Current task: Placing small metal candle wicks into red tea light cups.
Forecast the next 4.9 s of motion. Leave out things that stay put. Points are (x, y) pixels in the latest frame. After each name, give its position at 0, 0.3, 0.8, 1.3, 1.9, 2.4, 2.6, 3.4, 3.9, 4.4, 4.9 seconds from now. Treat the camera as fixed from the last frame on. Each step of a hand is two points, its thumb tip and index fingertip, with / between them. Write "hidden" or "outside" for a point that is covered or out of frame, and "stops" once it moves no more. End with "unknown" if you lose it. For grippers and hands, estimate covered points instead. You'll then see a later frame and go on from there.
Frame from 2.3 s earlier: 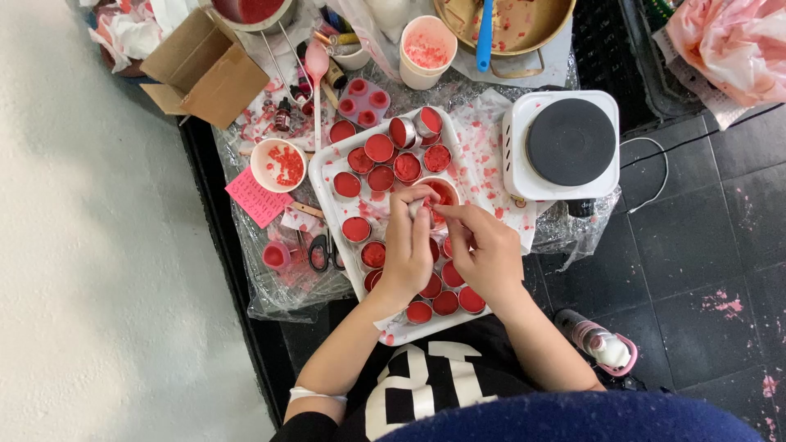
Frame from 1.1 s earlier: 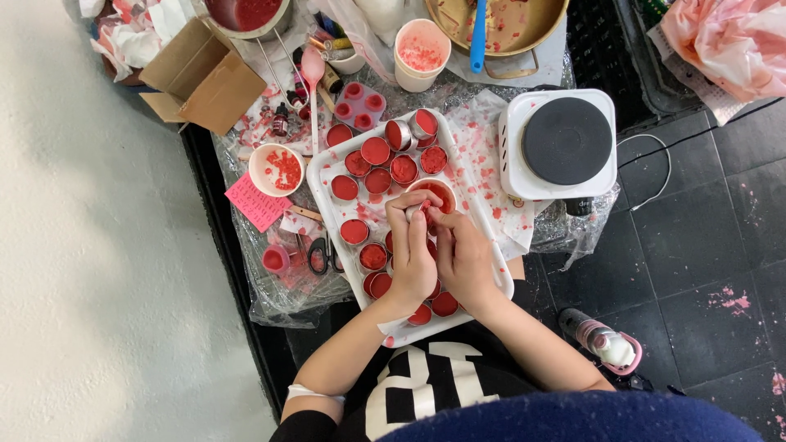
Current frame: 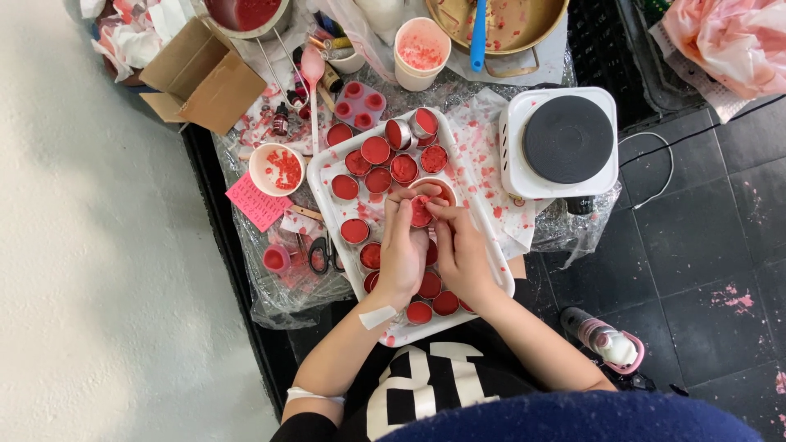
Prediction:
left hand: (407, 202)/(416, 196) (397, 200)/(410, 194) (417, 201)/(423, 191) (407, 193)/(424, 194) (403, 201)/(420, 200) (397, 207)/(419, 210) (395, 209)/(415, 211) (416, 200)/(435, 207) (399, 196)/(431, 210) (405, 196)/(425, 206) (395, 204)/(420, 202)
right hand: (440, 223)/(433, 207) (442, 223)/(434, 208) (460, 231)/(434, 203) (461, 222)/(458, 211) (443, 227)/(437, 215) (439, 234)/(435, 229) (432, 233)/(430, 229) (446, 224)/(443, 218) (437, 227)/(434, 220) (444, 224)/(440, 215) (456, 229)/(437, 204)

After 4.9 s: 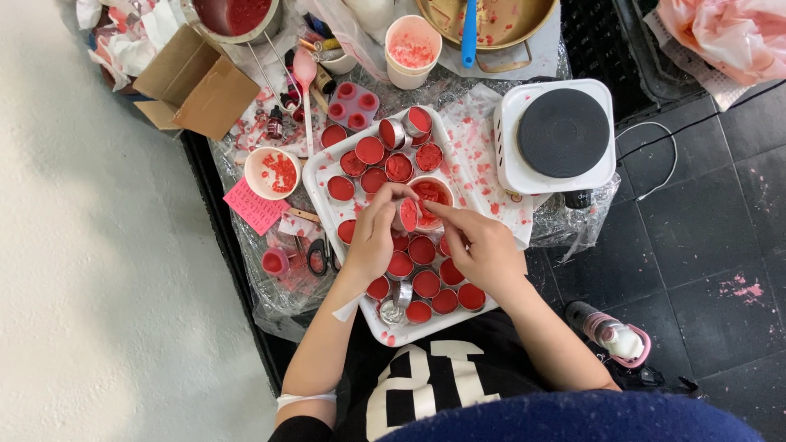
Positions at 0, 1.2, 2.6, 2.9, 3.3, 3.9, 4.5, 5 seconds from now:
red wax tea light cup: (409, 214) (392, 213) (418, 215) (415, 217) (424, 205) (423, 204) (423, 205) (424, 210)
left hand: (387, 204)/(413, 201) (414, 217)/(394, 195) (439, 222)/(426, 194) (437, 220)/(422, 196) (418, 207)/(432, 175) (402, 190)/(429, 182) (408, 187)/(426, 187) (412, 189)/(427, 194)
right hand: (448, 226)/(427, 202) (443, 223)/(442, 200) (448, 222)/(444, 209) (450, 226)/(444, 214) (450, 214)/(443, 198) (444, 208)/(440, 196) stops

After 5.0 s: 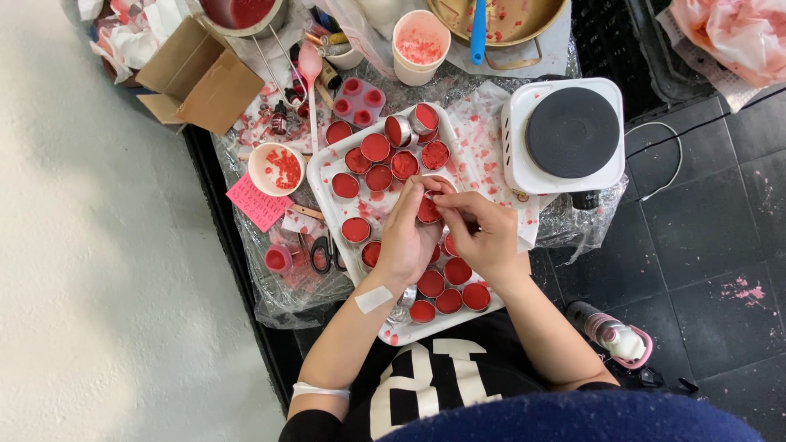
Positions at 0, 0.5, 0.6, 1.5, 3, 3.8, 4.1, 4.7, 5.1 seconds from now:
left hand: (416, 187)/(432, 192) (410, 179)/(435, 185) (412, 190)/(440, 180) (399, 191)/(427, 192) (410, 187)/(437, 203) (412, 188)/(437, 206) (409, 188)/(434, 205) (405, 196)/(436, 196) (416, 199)/(443, 197)
right hand: (443, 208)/(444, 198) (441, 210)/(438, 199) (449, 207)/(446, 196) (434, 207)/(431, 198) (434, 213)/(432, 202) (429, 218)/(427, 208) (430, 220)/(425, 209) (436, 225)/(443, 187) (431, 216)/(432, 203)

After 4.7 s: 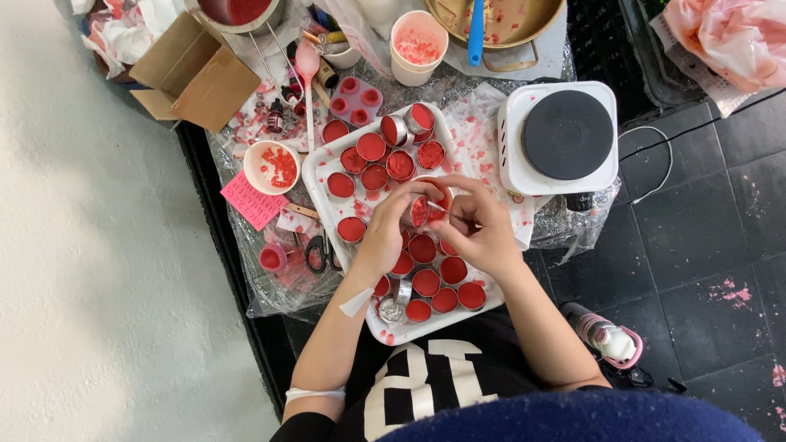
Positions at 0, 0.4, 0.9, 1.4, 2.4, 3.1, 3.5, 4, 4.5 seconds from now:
left hand: (402, 194)/(433, 195) (413, 198)/(440, 196) (409, 193)/(431, 186) (409, 194)/(418, 186) (423, 211)/(409, 205) (420, 216)/(402, 207) (425, 221)/(405, 211) (429, 223)/(409, 208) (423, 219)/(403, 207)
right hand: (433, 223)/(440, 186) (428, 215)/(429, 202) (426, 214)/(425, 201) (425, 220)/(427, 205) (448, 212)/(442, 201) (448, 214)/(442, 201) (447, 212)/(438, 198) (447, 218)/(441, 206) (442, 224)/(436, 216)

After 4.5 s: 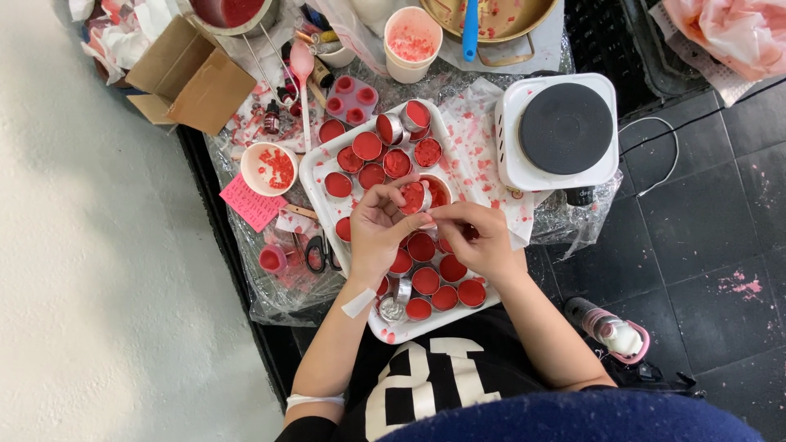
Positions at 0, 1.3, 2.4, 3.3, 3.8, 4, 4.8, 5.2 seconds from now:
red wax tea light cup: (414, 196) (413, 205) (406, 207) (408, 205) (418, 207) (414, 204) (412, 209) (418, 215)
left hand: (422, 217)/(401, 205) (422, 225)/(416, 179) (409, 222)/(421, 191) (417, 222)/(390, 184) (425, 227)/(400, 203) (422, 223)/(389, 201) (424, 221)/(404, 191) (428, 230)/(412, 199)
right hand: (441, 221)/(434, 214) (447, 201)/(440, 185) (424, 217)/(429, 196) (435, 209)/(424, 192) (439, 201)/(432, 188) (440, 206)/(438, 198) (426, 206)/(419, 193) (433, 208)/(425, 199)

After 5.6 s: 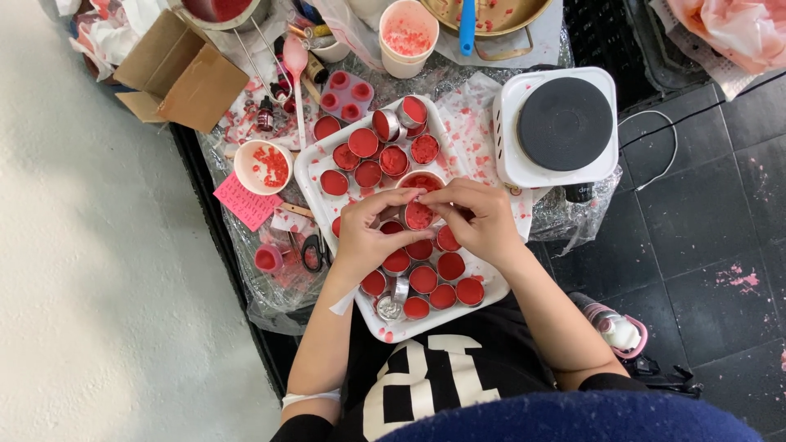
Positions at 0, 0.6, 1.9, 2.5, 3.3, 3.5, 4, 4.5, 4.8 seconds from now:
red wax tea light cup: (419, 215) (418, 210) (415, 198) (391, 247) stops
red wax tea light cup: (393, 161) (393, 161) (393, 161) (393, 161) (393, 161) (388, 157) (399, 178) (427, 188) (429, 186)
left hand: (427, 235)/(417, 195) (427, 232)/(420, 189) (423, 216)/(412, 179) (402, 259)/(383, 232) (389, 180)/(387, 149) (397, 171)/(386, 165) (395, 190)/(389, 161) (434, 207)/(436, 168) (430, 206)/(436, 166)
right hand: (436, 205)/(427, 197) (440, 210)/(432, 203) (452, 197)/(445, 180) (454, 187)/(454, 174) (454, 187)/(446, 177) (455, 188)/(447, 180) stops

